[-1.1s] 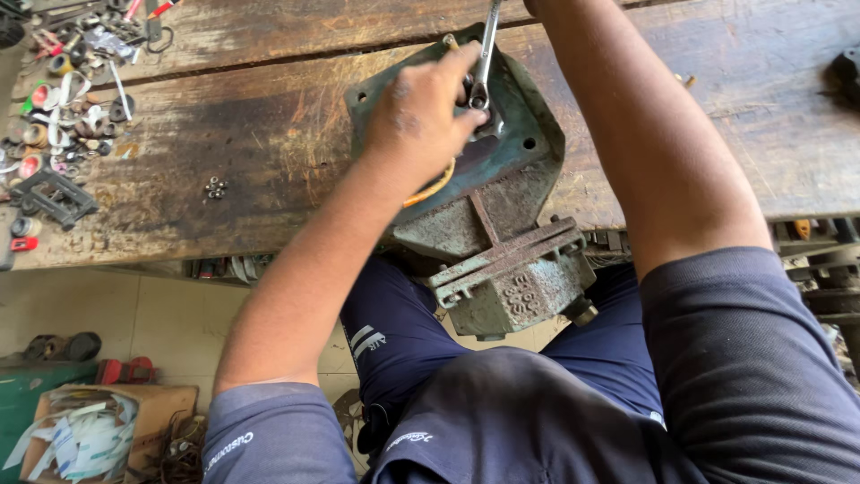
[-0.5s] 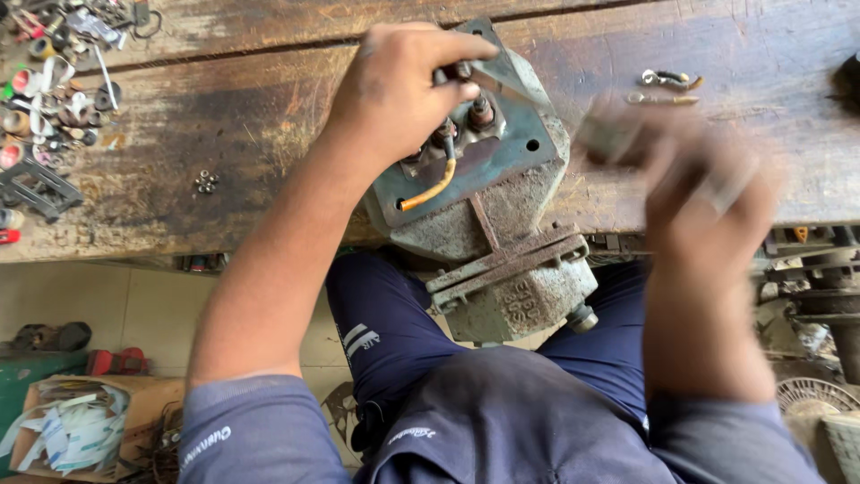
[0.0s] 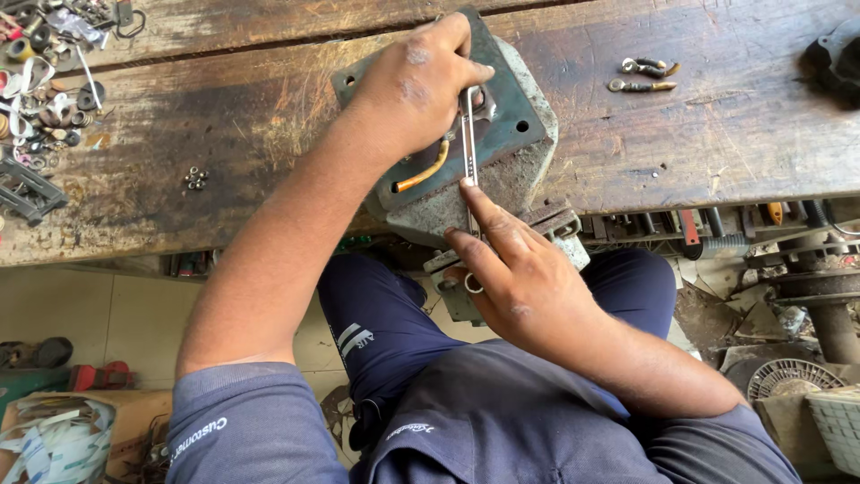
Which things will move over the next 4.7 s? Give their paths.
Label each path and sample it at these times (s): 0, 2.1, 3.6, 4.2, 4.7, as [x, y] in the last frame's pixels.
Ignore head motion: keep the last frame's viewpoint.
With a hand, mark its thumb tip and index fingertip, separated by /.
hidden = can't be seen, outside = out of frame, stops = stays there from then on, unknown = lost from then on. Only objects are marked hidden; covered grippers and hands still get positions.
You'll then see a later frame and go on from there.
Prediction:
silver ring spanner: [470, 179] [569, 9] [483, 187] [464, 185] [462, 185]
left hand: [454, 79]/[489, 68] [490, 108]/[484, 73] [467, 97]/[476, 79] [464, 94]/[469, 84] [466, 92]/[472, 85]
right hand: [466, 276]/[457, 228] outside [509, 275]/[475, 235] [460, 278]/[450, 237] [449, 269]/[445, 229]

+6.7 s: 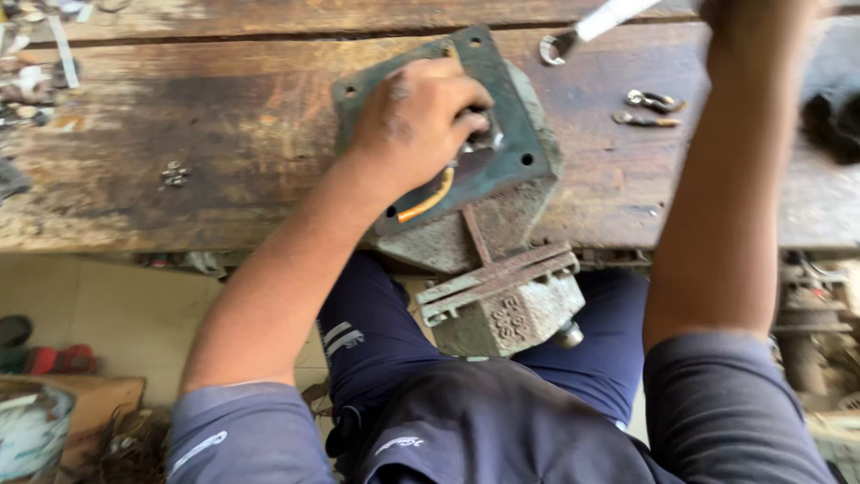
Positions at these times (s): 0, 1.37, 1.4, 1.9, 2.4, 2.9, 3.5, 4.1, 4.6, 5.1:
silver ring spanner: [629, 7] [716, 138] stops
left hand: [485, 122]/[482, 102] [480, 57]/[478, 31] [478, 58]/[476, 32] [434, 56]/[442, 46] [488, 138]/[483, 117] [466, 125]/[455, 103] [466, 117]/[458, 100] [478, 119]/[455, 104] [460, 118]/[451, 106] [453, 121]/[452, 106]
right hand: outside [546, 113]/[563, 100] [526, 110]/[544, 96] [514, 117]/[518, 96] [521, 117]/[530, 96] [498, 106]/[508, 96] [495, 99]/[505, 80] [489, 108]/[494, 71] [491, 114]/[498, 84] [496, 111]/[503, 83]

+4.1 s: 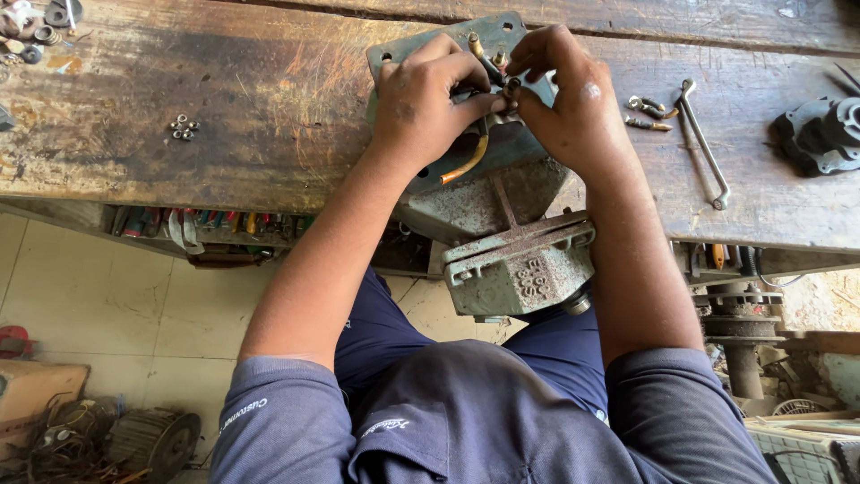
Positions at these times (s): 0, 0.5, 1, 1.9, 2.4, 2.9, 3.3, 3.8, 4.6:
small steel hex nut: [513, 85] [514, 85] [515, 84] [513, 84] [512, 87] [533, 68] hidden hidden hidden
left hand: [502, 104]/[481, 88] [485, 101]/[478, 89] [479, 103]/[480, 88] [490, 108]/[481, 84] [480, 104]/[483, 86] [497, 105]/[469, 85] [487, 100]/[478, 86] [488, 101]/[480, 85] [497, 103]/[496, 85]
right hand: [513, 94]/[525, 58] [514, 100]/[527, 71] [518, 99]/[530, 71] [515, 95]/[526, 73] [519, 98]/[525, 83] [533, 78]/[526, 50] [568, 75]/[546, 71] [518, 99]/[531, 79] [526, 100]/[564, 86]

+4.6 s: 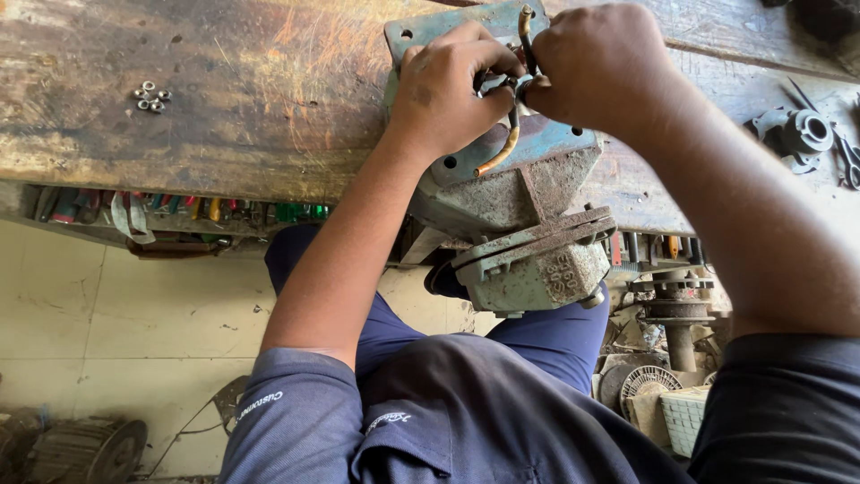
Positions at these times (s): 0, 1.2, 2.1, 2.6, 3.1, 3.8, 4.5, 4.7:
left hand: [510, 91]/[510, 72] [147, 71]/[131, 64] [147, 119]/[141, 118] [172, 144]/[161, 140] [400, 118]/[386, 102] [451, 90]/[450, 74] [473, 95]/[450, 83] [470, 95]/[459, 77]
right hand: [532, 90]/[570, 78] [526, 91]/[549, 61] [209, 92]/[229, 70] [145, 92]/[140, 71] unknown

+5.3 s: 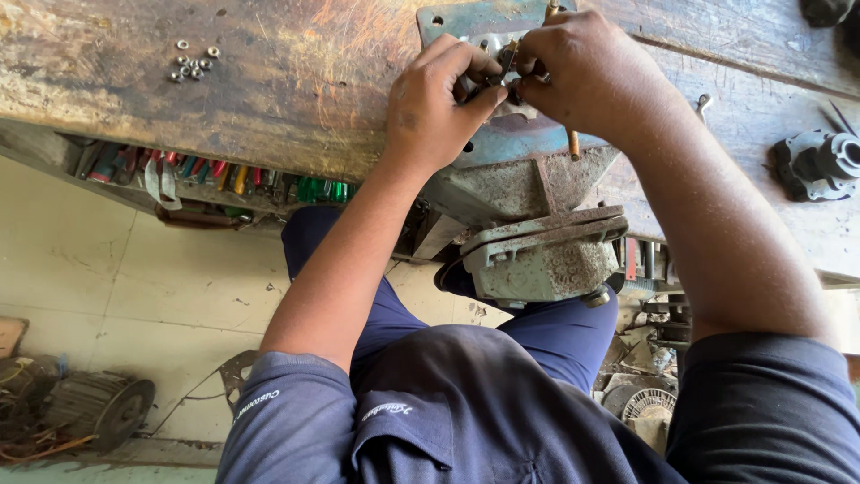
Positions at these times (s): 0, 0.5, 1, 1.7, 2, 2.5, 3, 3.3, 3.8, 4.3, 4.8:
short black and yellow wire lead: [552, 11] [552, 11] [552, 11] [552, 11] [552, 11] [552, 11] [552, 11] [552, 11] [552, 13] [551, 14] [691, 105]
left hand: [506, 90]/[489, 76] [499, 85]/[488, 74] [497, 87]/[496, 70] [513, 88]/[495, 74] [518, 89]/[502, 73] [521, 87]/[512, 73] [538, 85]/[532, 61] [573, 86]/[578, 52] [545, 86]/[532, 72] [480, 83]/[479, 70] [470, 87]/[476, 72]
right hand: [520, 87]/[526, 65] [522, 84]/[526, 64] [521, 83]/[536, 73] [517, 88]/[531, 61] [533, 94]/[543, 60] [566, 72]/[573, 40] unknown

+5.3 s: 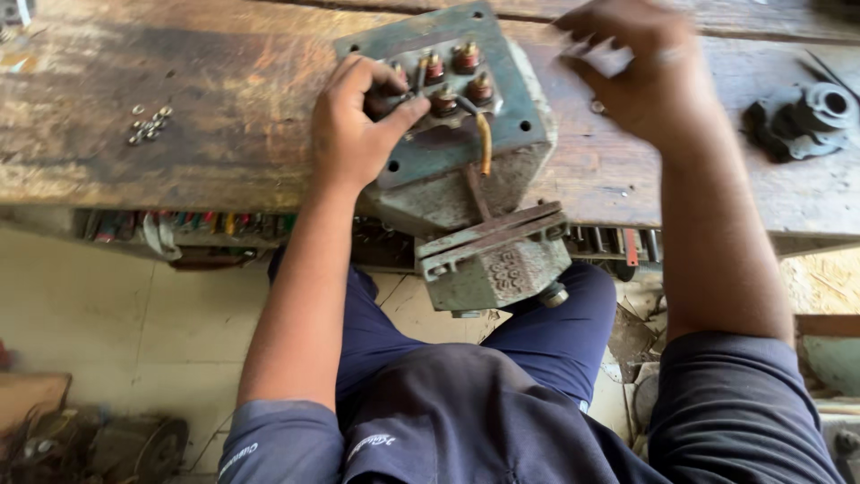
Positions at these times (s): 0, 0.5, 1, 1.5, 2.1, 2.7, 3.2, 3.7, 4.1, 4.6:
short black and yellow wire lead: [642, 85] [615, 98] [615, 98] [615, 98] [615, 98] [615, 98] [615, 98] hidden hidden hidden
long curved yellow wire lead: [484, 132] [583, 116] [634, 108] hidden hidden [635, 112] [635, 112] hidden hidden hidden
small steel hex nut: hidden hidden [413, 98] [410, 94] hidden hidden hidden [139, 135] hidden hidden
left hand: [415, 101]/[397, 93] [418, 107]/[401, 91] [417, 107]/[406, 87] [400, 97]/[404, 86] [424, 98]/[415, 78] [429, 102]/[399, 89] [293, 80]/[295, 78] [145, 132]/[132, 129] [148, 126]/[134, 120] [268, 108]/[295, 102]
right hand: [573, 57]/[574, 37] [475, 96]/[487, 79] [631, 94]/[637, 78] [534, 82]/[533, 61] [455, 65]/[439, 49] [440, 82]/[421, 66] [429, 90]/[415, 75] [430, 112]/[420, 82] [443, 110]/[437, 79] [302, 126]/[289, 84]

